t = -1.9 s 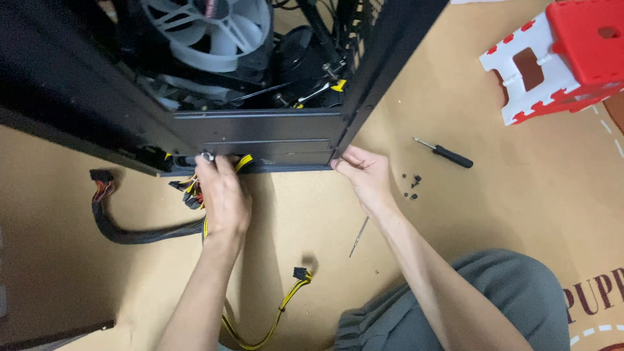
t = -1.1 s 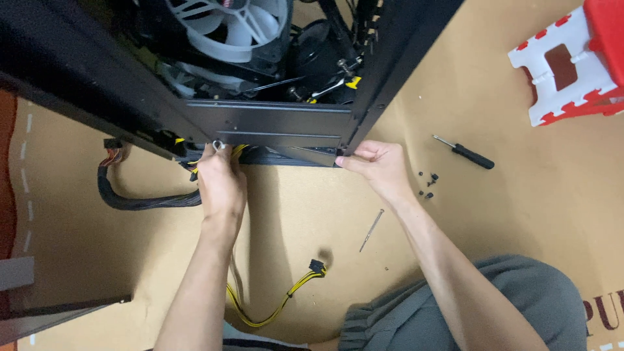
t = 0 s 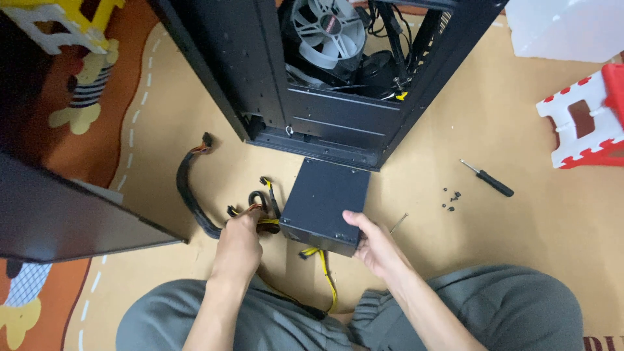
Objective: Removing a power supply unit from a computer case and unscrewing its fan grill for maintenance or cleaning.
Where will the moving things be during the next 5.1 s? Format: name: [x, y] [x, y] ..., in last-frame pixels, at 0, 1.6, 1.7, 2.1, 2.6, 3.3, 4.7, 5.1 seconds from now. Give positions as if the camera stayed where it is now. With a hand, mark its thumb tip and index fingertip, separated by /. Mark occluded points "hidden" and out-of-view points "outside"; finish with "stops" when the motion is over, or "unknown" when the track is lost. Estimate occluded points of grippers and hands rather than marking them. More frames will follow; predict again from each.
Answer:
black power supply unit with cables: [326, 205] [307, 250] [307, 249] [296, 265] [368, 296] [436, 279] [350, 241] [357, 229]
black-handled screwdriver: [488, 178] [488, 178] [488, 178] [488, 178] [488, 178] [488, 178] [486, 179] [458, 182]
left hand: [249, 237]/[263, 220] [274, 346]/[293, 309] [273, 346]/[291, 306] outside/[302, 349] outside/[312, 236] [201, 188]/[273, 160] [331, 301]/[362, 199] [350, 278]/[363, 189]
right hand: [342, 212]/[346, 214] [435, 312]/[434, 313] [519, 292]/[535, 308] outside [426, 294]/[401, 266] [468, 262]/[452, 263] [492, 191]/[485, 173] [463, 189]/[454, 177]

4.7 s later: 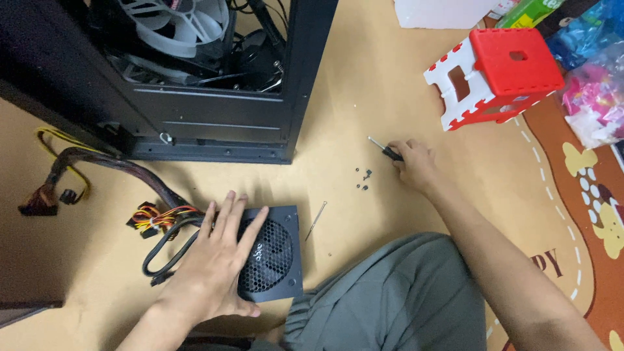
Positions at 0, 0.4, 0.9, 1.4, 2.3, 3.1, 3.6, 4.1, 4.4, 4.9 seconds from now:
black power supply unit with cables: [263, 253] [271, 239] stops
black-handled screwdriver: [391, 153] [361, 166] [301, 197] [286, 197] [281, 206] [282, 202] stops
left hand: [258, 321]/[263, 208] [270, 294]/[266, 194] [220, 244]/[214, 184] [221, 244]/[214, 181] [223, 244]/[224, 195] [218, 244]/[223, 205] [211, 239]/[214, 211] [209, 234]/[213, 208] [209, 230]/[213, 205] [258, 222]/[258, 203]
right hand: [398, 163]/[389, 147] [367, 172]/[357, 161] [308, 198]/[322, 202] [293, 191]/[308, 196] [296, 203]/[299, 211] [288, 202]/[298, 205] [297, 196]/[307, 196] [287, 184]/[300, 189] [286, 202]/[285, 198] [291, 200]/[292, 196]

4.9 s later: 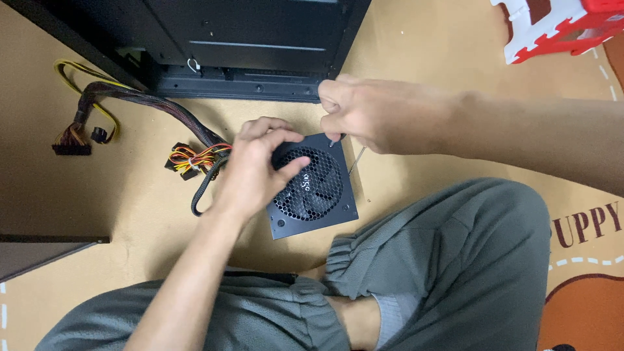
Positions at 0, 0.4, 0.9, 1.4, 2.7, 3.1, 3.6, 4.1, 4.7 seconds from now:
black-handled screwdriver: [337, 137] [336, 132] [368, 153] [357, 210] [350, 214] [347, 218] [358, 211] [348, 213] [334, 225]
left hand: [301, 162]/[301, 140] [334, 153]/[330, 142] [338, 145]/[327, 141] [303, 196]/[304, 176] [265, 191]/[281, 179] [245, 186]/[254, 172] [200, 180]/[208, 161] [169, 182]/[177, 163] [327, 238]/[328, 218]
right hand: [340, 136]/[342, 131] [335, 140]/[331, 129] [370, 155]/[372, 153] [362, 215]/[372, 214] [355, 216]/[371, 217] [361, 225]/[374, 227] [362, 215]/[372, 211] [350, 203]/[361, 200] [353, 233]/[350, 227]

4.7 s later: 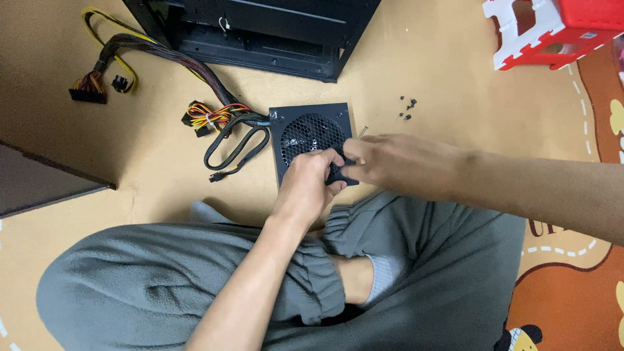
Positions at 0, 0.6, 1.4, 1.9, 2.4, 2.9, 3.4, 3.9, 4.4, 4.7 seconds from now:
black-handled screwdriver: [350, 168] [362, 170] [371, 164] [414, 143] [327, 175] [296, 175] [294, 176] [292, 178] stops
left hand: [339, 187]/[341, 169] [349, 178]/[350, 172] [351, 177]/[355, 171] [355, 171]/[350, 170] [253, 140]/[259, 133] [246, 180]/[243, 175] [265, 202]/[263, 202] [269, 199]/[267, 197] [257, 183]/[255, 185] [259, 182]/[265, 184]
right hand: [367, 175]/[365, 170] [364, 168]/[373, 162] [375, 172]/[367, 158] [410, 155]/[401, 140] [322, 181]/[315, 173] [292, 181]/[298, 176] [292, 167]/[310, 173] [298, 179]/[308, 181] [295, 184]/[305, 188] [306, 194]/[311, 188]

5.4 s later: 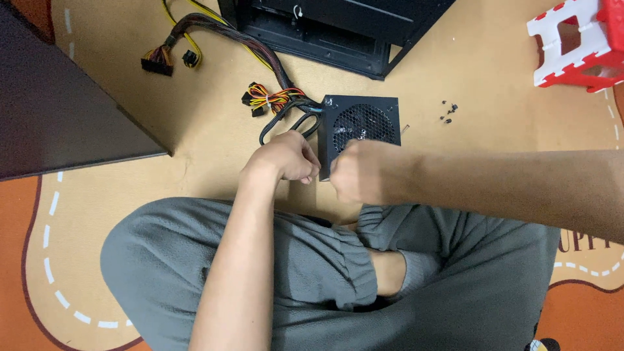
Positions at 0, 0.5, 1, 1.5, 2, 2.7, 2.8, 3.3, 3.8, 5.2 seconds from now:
black-handled screwdriver: [341, 164] [340, 163] [346, 160] [369, 90] [348, 85] [338, 101] [340, 97] [338, 99] hidden [345, 90]
left hand: [311, 176]/[315, 172] [303, 171]/[311, 165] [335, 175]/[339, 164] [338, 169]/[335, 164] [321, 129]/[323, 133] [303, 89]/[314, 110] [302, 83]/[312, 110] [318, 110]/[313, 114] [337, 134]/[322, 125] [336, 114]/[331, 101]
right hand: [346, 190]/[348, 190] [345, 159]/[356, 157] [350, 163]/[352, 154] [364, 93]/[367, 90] [352, 84]/[355, 84] [342, 93]/[358, 97] [347, 91]/[360, 95] [340, 92]/[349, 92] [346, 97]/[352, 99] [347, 87]/[353, 85]

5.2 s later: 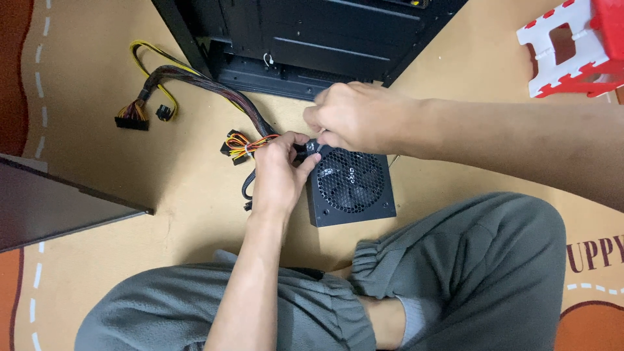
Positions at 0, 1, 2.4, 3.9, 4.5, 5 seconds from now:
black-handled screwdriver: [323, 141] [443, 129] [440, 122] [402, 127] stops
left hand: [318, 159]/[312, 145] [314, 139]/[303, 142] [357, 174]/[348, 153] [335, 187]/[324, 132] [334, 185]/[322, 129] [334, 181]/[323, 132]
right hand: [324, 138]/[331, 134] [447, 126]/[443, 127] [427, 126]/[435, 121] [394, 129]/[416, 134] [394, 135]/[408, 126] [397, 136]/[404, 127]

